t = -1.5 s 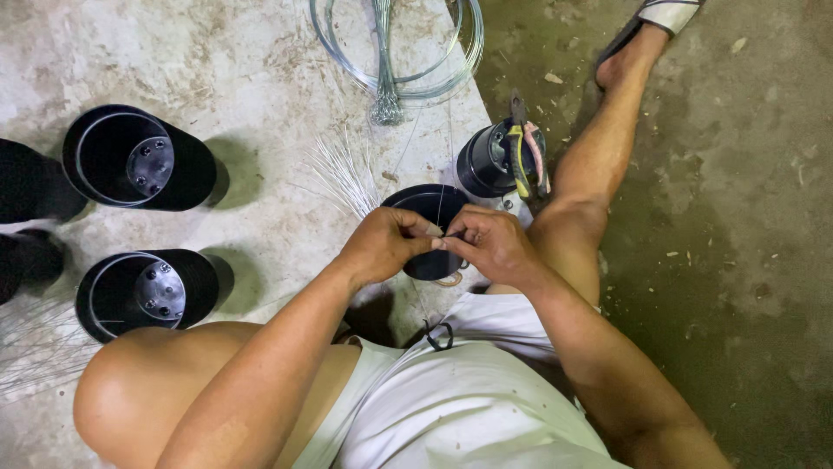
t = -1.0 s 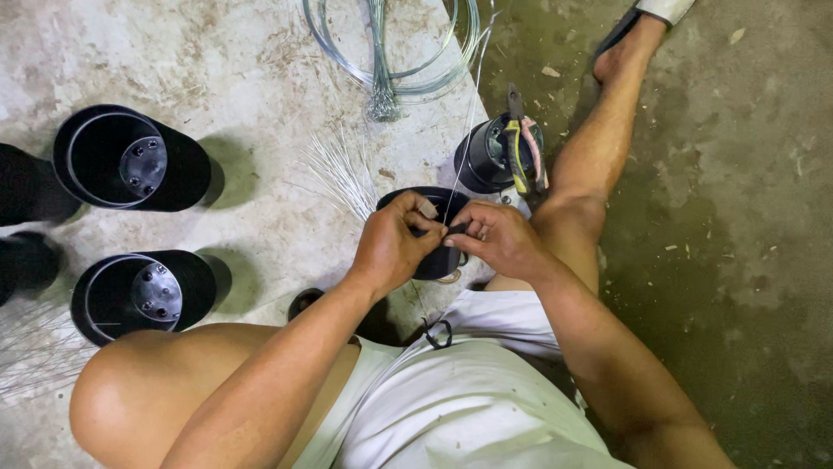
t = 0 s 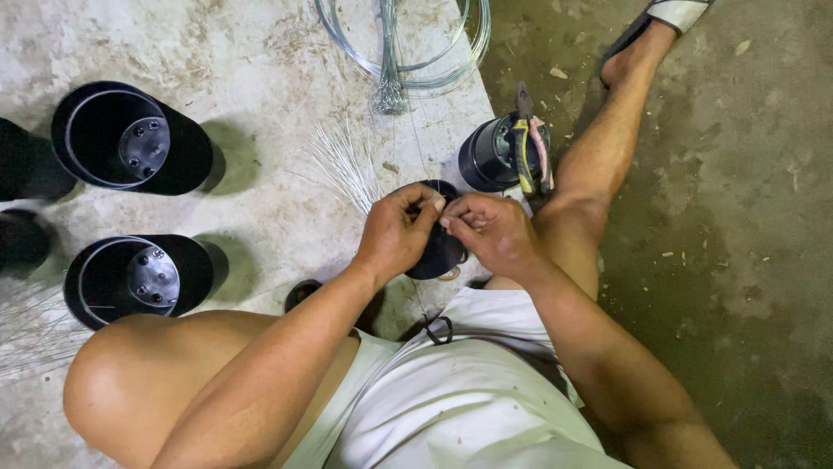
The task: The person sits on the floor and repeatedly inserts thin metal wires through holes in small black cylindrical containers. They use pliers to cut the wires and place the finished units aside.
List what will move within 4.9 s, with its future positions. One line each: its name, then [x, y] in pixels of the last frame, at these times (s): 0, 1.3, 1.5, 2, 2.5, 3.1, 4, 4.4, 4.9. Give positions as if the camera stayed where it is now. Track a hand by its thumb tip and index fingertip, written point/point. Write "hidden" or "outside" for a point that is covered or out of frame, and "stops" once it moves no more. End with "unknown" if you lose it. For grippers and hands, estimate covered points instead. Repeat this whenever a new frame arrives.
small black plastic pot: [431, 231] [428, 240] [426, 237] [423, 211] [428, 210] [420, 204] [442, 180] [490, 154] [451, 147]
thin metal wire hanger: [427, 176] [440, 168] [447, 165] [408, 174] [386, 143] [395, 142] [379, 154] [372, 158] [347, 158]
left hand: [441, 204]/[441, 208] [439, 198]/[435, 197] [445, 202]/[439, 202] [383, 127]/[358, 107] [386, 134]/[375, 122] [388, 136]/[392, 139] [368, 154]/[362, 147] [359, 168]/[354, 152] [335, 164]/[327, 165]
right hand: [448, 224]/[448, 223] [443, 235]/[445, 230] [444, 241]/[445, 235] [431, 250]/[434, 245] [426, 252]/[431, 249] [420, 246]/[420, 244] [460, 228]/[462, 216] [514, 207]/[520, 193] [477, 191]/[479, 177]

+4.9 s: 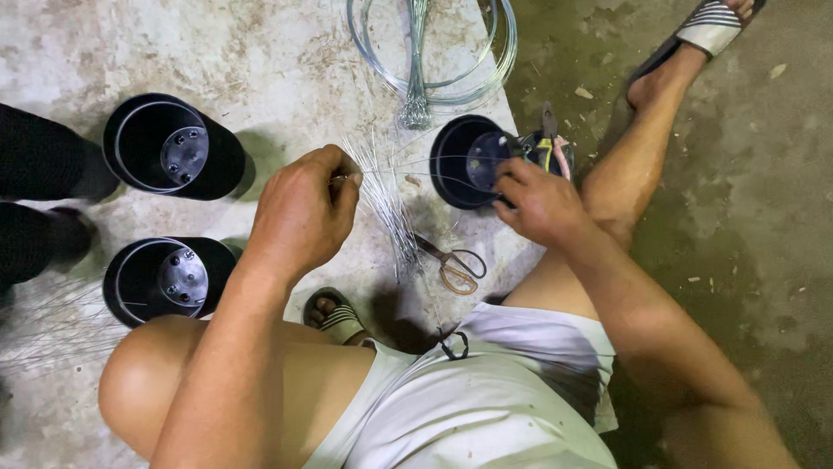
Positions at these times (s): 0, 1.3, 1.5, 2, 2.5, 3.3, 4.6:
small black plastic pot: [472, 162] [435, 165] stops
pliers with yellow and pink handles: [552, 149] [560, 142] [553, 137] [431, 248] [410, 243] [409, 244] [539, 159]
thin metal wire hanger: [368, 172] [376, 196] [373, 200] [378, 202] [378, 202] [381, 202] [389, 185]
left hand: [357, 178]/[349, 178] [368, 207]/[371, 201] [363, 210]/[366, 205] [370, 208]/[371, 207] [375, 207]/[374, 212] [378, 205]/[376, 214] [382, 197]/[383, 190]
right hand: [498, 205]/[500, 191] [552, 171]/[586, 153] [549, 171]/[561, 161] [434, 278]/[429, 282] [414, 273]/[415, 280] [405, 271]/[399, 278] [531, 186]/[562, 167]

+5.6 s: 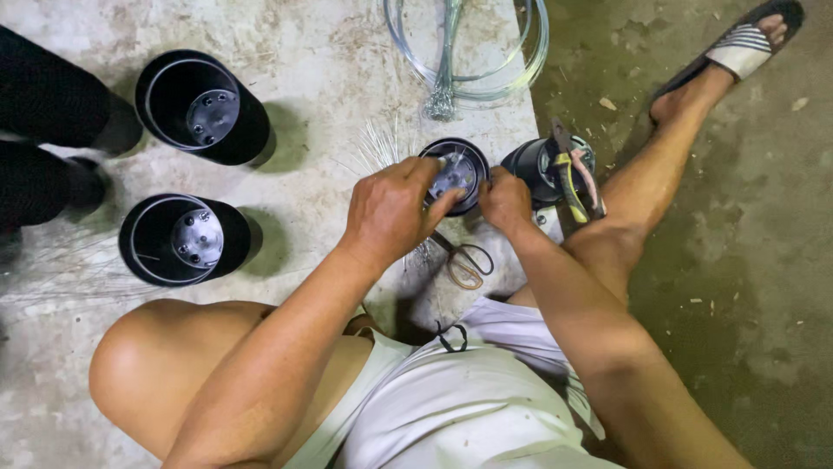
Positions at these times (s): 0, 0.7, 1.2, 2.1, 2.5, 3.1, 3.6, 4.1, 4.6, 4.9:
small black plastic pot: [454, 176] [376, 166] [308, 153] [140, 269] [156, 269] [189, 243] stops
thin metal wire hanger: [440, 163] hidden hidden [42, 279] [8, 311] [46, 294] hidden hidden hidden hidden
left hand: [451, 192]/[437, 166] [358, 186]/[345, 164] [317, 169]/[279, 144] outside outside [38, 273]/outside [181, 225]/[139, 190] [276, 181]/[263, 147] [385, 219]/[378, 219] [444, 243]/[442, 257]
right hand: [484, 183]/[490, 180] [418, 153]/[421, 124] [354, 197]/[352, 189] [240, 278]/[210, 278] [235, 274]/[230, 273] [346, 290]/[322, 274] [474, 250]/[475, 251] [421, 278]/[421, 272] [446, 270]/[438, 276] [443, 282]/[439, 291]

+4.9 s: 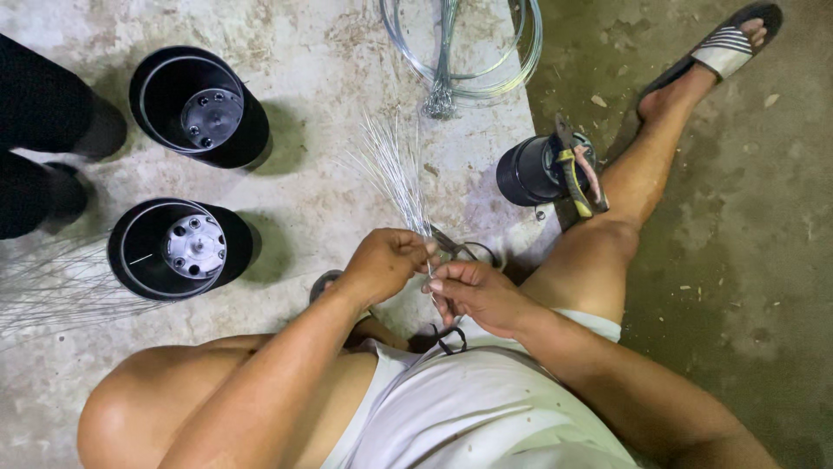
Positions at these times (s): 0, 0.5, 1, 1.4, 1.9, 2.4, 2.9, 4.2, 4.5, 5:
thin metal wire hanger: [428, 261] [412, 201] [355, 201] [352, 199] [401, 175] [443, 194] [444, 203] [422, 201] [431, 194] [411, 200]
left hand: [435, 244]/[433, 258] [413, 202]/[424, 200] [322, 140]/[337, 131] [325, 142]/[338, 133] [397, 176]/[401, 170] [436, 204]/[440, 199] [436, 216]/[438, 208] [403, 212]/[403, 210] [408, 200]/[407, 186] [385, 175]/[386, 164]
right hand: [436, 283]/[432, 293] [423, 231]/[416, 243] [408, 282]/[409, 298] [407, 293]/[408, 312] [446, 212]/[435, 182] [457, 185]/[451, 187] [457, 207]/[453, 201] [473, 189]/[472, 156] [440, 195]/[437, 195] [435, 215]/[431, 215]

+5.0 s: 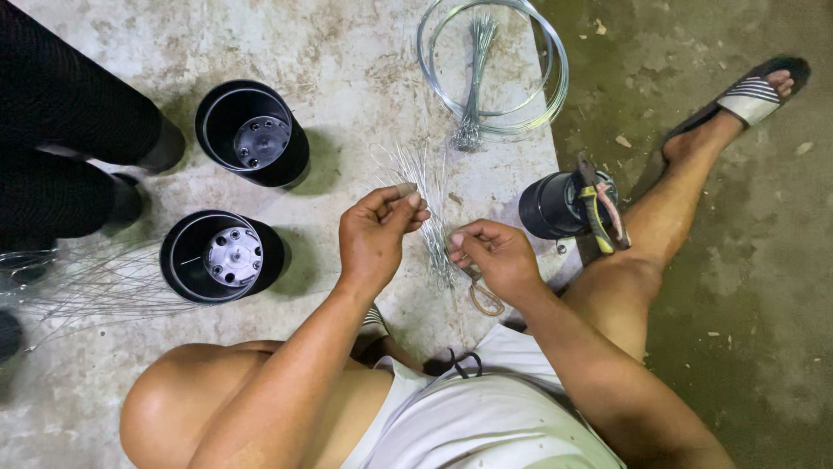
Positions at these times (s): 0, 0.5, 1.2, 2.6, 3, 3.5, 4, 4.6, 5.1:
thin metal wire hanger: [435, 224] [437, 227] [387, 202] [442, 220] [437, 215] [450, 215] [445, 208] [438, 225] [427, 192]
left hand: [413, 200]/[414, 190] [411, 205]/[418, 191] [361, 171]/[370, 151] [434, 220]/[444, 200] [431, 215]/[443, 191] [442, 222]/[448, 194] [440, 222]/[446, 192] [441, 222]/[449, 191] [423, 185]/[423, 183]
right hand: [458, 239]/[453, 239] [470, 241]/[468, 246] [482, 243]/[471, 237] [475, 235]/[469, 235] [469, 231]/[466, 219] [460, 220]/[458, 217] [460, 208]/[453, 204] [462, 201]/[456, 197] [435, 196]/[430, 189]

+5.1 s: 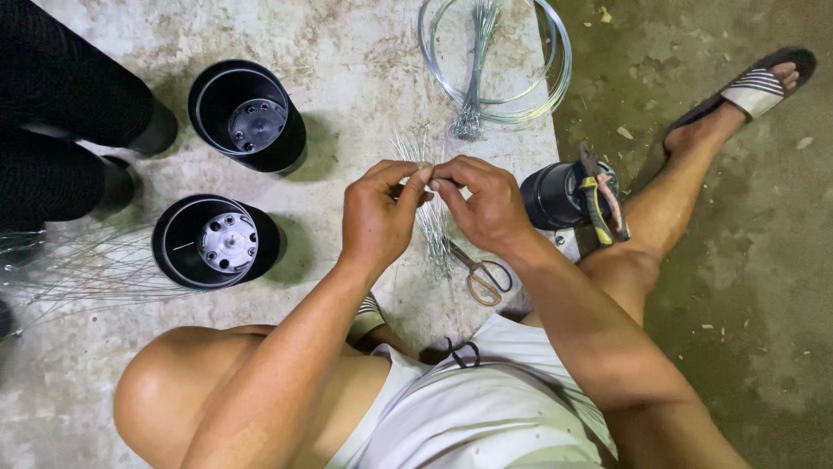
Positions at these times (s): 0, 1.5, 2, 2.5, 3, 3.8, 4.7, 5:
small black plastic pot: [241, 111] [226, 115] [223, 118] [222, 116] [418, 207] [469, 232] [452, 243] [459, 253]
thin metal wire hanger: [429, 180] [469, 221] [476, 231] [479, 215] [580, 67] [496, 147] [474, 182] [471, 189]
left hand: [425, 172]/[425, 170] [285, 141]/[263, 125] [271, 148]/[266, 152] [265, 136]/[261, 137] [396, 171]/[390, 177] [450, 218]/[456, 211] [471, 229]/[467, 218] [471, 228]/[468, 225]
right hand: [437, 184]/[433, 176] [476, 226]/[467, 220] [475, 239]/[465, 234] [475, 233]/[468, 219] [489, 220]/[486, 204] [479, 221]/[481, 206] [477, 233]/[479, 199] [474, 242]/[481, 205]

